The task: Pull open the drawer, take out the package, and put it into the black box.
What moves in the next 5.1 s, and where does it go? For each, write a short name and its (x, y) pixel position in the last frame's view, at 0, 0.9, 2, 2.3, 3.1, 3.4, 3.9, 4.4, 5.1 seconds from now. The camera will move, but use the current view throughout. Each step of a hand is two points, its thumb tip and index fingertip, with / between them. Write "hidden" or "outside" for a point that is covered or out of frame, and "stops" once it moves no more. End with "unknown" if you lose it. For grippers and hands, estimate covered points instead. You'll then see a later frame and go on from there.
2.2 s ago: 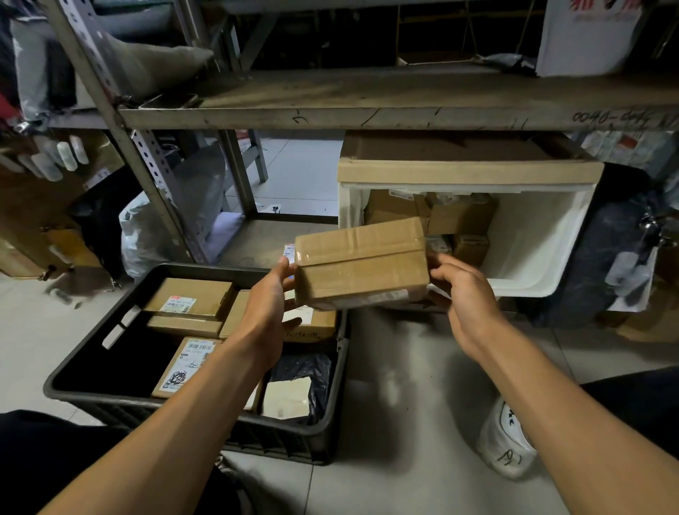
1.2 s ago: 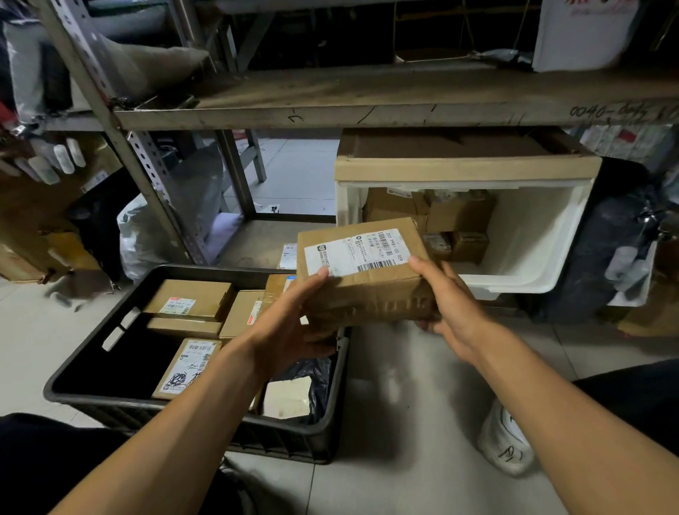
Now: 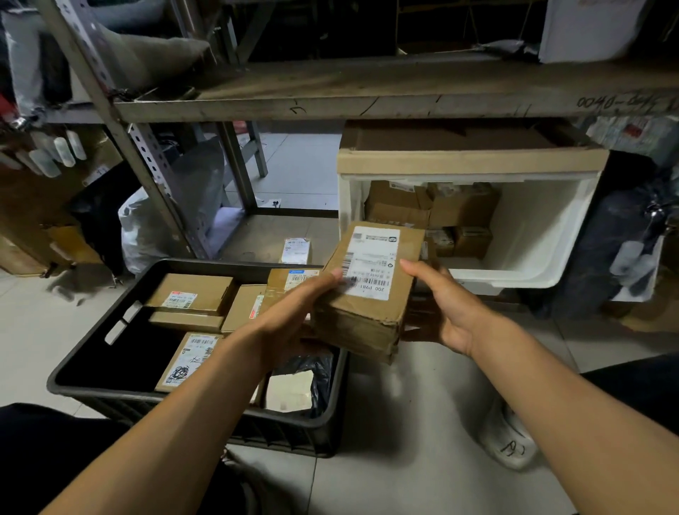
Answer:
cardboard parcel with large white label: (369, 287) (362, 277) (340, 270) (325, 288) (195, 319) (148, 334) (131, 343) (152, 354) (142, 360)
left hand: (347, 275)/(347, 288) (325, 269)/(328, 278) (325, 274)/(319, 255) (296, 282)/(300, 278) (152, 315)/(167, 317) (105, 326)/(120, 323) (90, 329)/(101, 326) (143, 366)/(140, 354) (274, 289)/(265, 255)
right hand: (392, 266)/(405, 267) (417, 257)/(413, 267) (374, 264)/(369, 275) (346, 276)/(341, 283) (207, 311)/(208, 316) (158, 323)/(166, 328) (134, 346)/(147, 346) (155, 360)/(166, 339) (284, 294)/(289, 263)

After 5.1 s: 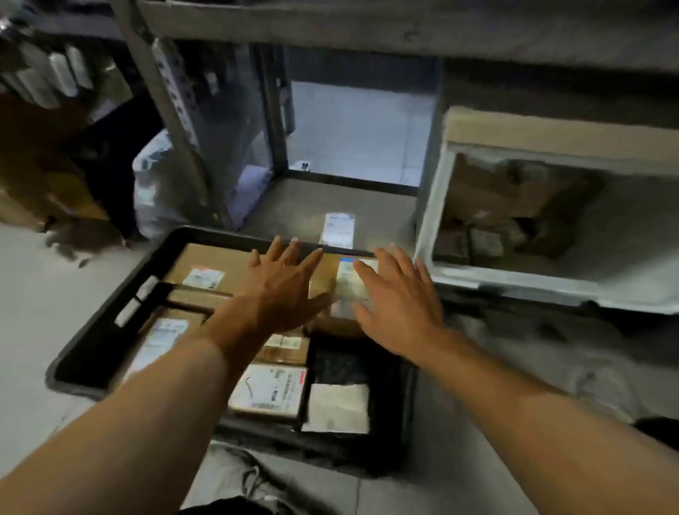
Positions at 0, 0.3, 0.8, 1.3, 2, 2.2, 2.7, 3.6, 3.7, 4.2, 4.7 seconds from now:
creased ZaiZai cardboard parcel: (481, 192) (481, 192) (481, 192) (478, 189) (522, 219) (556, 227) (532, 260) (526, 267) (524, 262) (530, 272) (517, 262)
left hand: (338, 291)/(323, 242) (495, 305)/(476, 246) (502, 236)/(479, 218) (473, 191)/(456, 186) (516, 217)/(491, 211) (541, 192)/(506, 204) (513, 260)/(473, 242) (517, 246)/(477, 257) (493, 254)/(470, 259) (512, 258)/(475, 263) (477, 305)/(461, 243)
right hand: (351, 300)/(356, 257) (511, 311)/(522, 267) (535, 251)/(548, 223) (498, 203)/(494, 203) (574, 215)/(575, 208) (630, 205)/(634, 214) (622, 270)/(611, 247) (607, 271)/(605, 248) (605, 276)/(618, 249) (639, 246)/(617, 252) (602, 289)/(606, 238)

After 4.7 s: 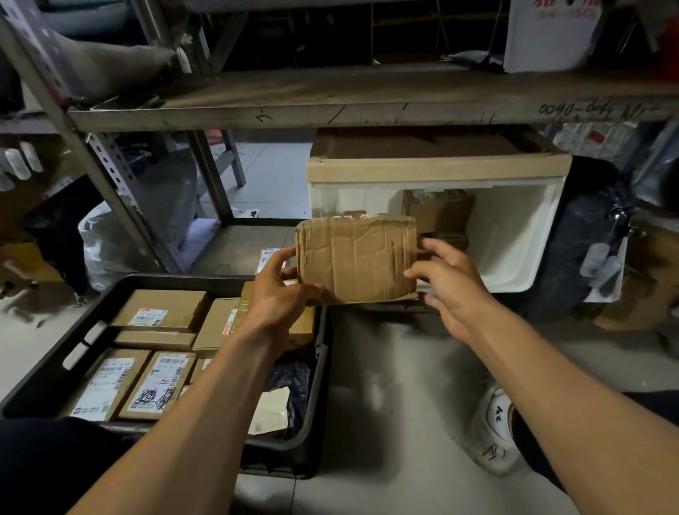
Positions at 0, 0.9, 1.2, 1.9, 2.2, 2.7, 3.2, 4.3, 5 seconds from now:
creased ZaiZai cardboard parcel: (356, 259) (351, 263) (354, 262) (354, 272) (344, 280) (255, 317) (176, 331) (101, 376) (91, 371)
left hand: (321, 292)/(308, 250) (304, 264)/(306, 265) (320, 279)/(310, 267) (326, 270)/(307, 257) (316, 280)/(300, 257) (210, 319)/(198, 309) (113, 331)/(105, 322) (44, 382)/outside (203, 314)/(179, 278)
right hand: (404, 268)/(410, 234) (406, 268)/(401, 256) (402, 238)/(397, 253) (399, 260)/(401, 250) (388, 270)/(390, 261) (271, 304)/(268, 299) (169, 319)/(196, 302) (81, 342)/(94, 317) (224, 305)/(226, 265)

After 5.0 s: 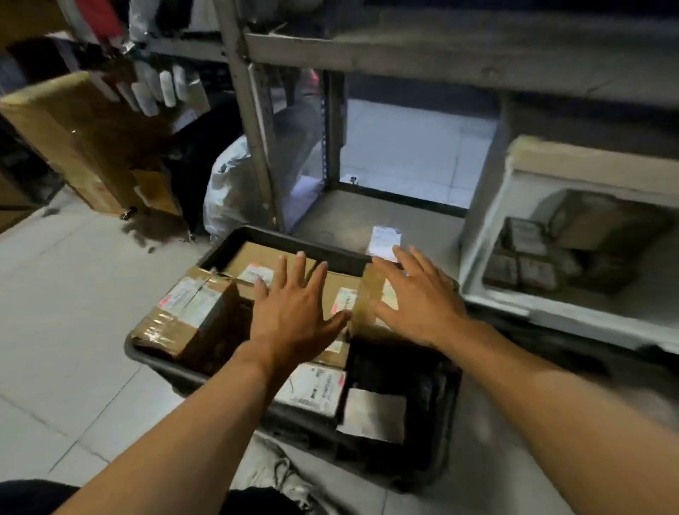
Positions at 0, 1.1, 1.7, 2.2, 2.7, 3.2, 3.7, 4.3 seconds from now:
small cardboard box with wraparound label: (537, 275) (541, 275) (563, 260) (598, 254) (607, 250) (549, 204) (535, 213) (537, 215)
left hand: (351, 305)/(325, 255) (566, 266)/(542, 276) (572, 253)/(566, 249) (644, 239)/(620, 215) (671, 211)/(605, 211) (562, 171)/(554, 188) (570, 168)/(589, 195) (584, 201)/(546, 223)
right hand: (371, 298)/(375, 250) (569, 284)/(565, 288) (589, 258)/(593, 254) (658, 247)/(658, 248) outside/(651, 220) (636, 182)/(586, 192) (601, 188)/(560, 203) (600, 206)/(558, 214)

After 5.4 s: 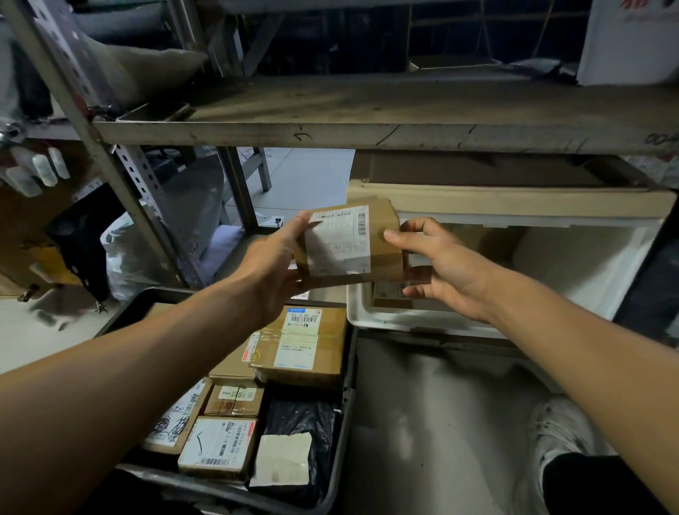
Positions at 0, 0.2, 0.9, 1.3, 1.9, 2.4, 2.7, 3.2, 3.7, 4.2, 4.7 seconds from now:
small cardboard box with wraparound label: (350, 244) (346, 241) (341, 239) (337, 241) (329, 238) (340, 254) (334, 254) (257, 286) (230, 314) (190, 309) (177, 311)
left hand: (307, 216)/(321, 236) (294, 214)/(314, 234) (294, 235)/(293, 238) (289, 230)/(287, 244) (293, 249)/(289, 250) (297, 230)/(297, 248) (296, 253)/(287, 257) (198, 294)/(195, 288) (175, 320)/(170, 318) (135, 305)/(132, 298) (128, 304)/(134, 299)
right hand: (383, 232)/(387, 235) (386, 240)/(385, 232) (379, 258)/(377, 231) (385, 242)/(374, 242) (380, 274)/(369, 237) (367, 236)/(376, 252) (359, 233)/(363, 246) (264, 288)/(269, 287) (222, 306)/(225, 305) (176, 303)/(188, 298) (163, 311)/(182, 296)

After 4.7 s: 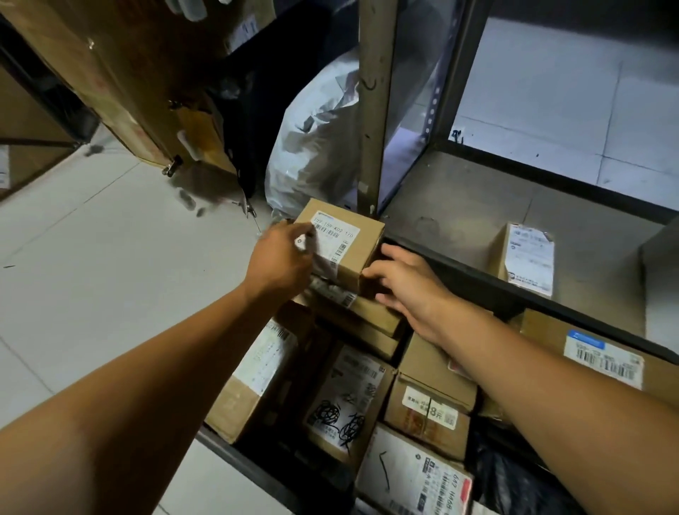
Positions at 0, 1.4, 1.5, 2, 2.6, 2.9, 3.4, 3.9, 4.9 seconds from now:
small cardboard box with wraparound label: (337, 243) (315, 232) stops
left hand: (311, 239)/(316, 230) outside outside outside outside unknown
right hand: (363, 269)/(377, 243) outside outside outside outside unknown

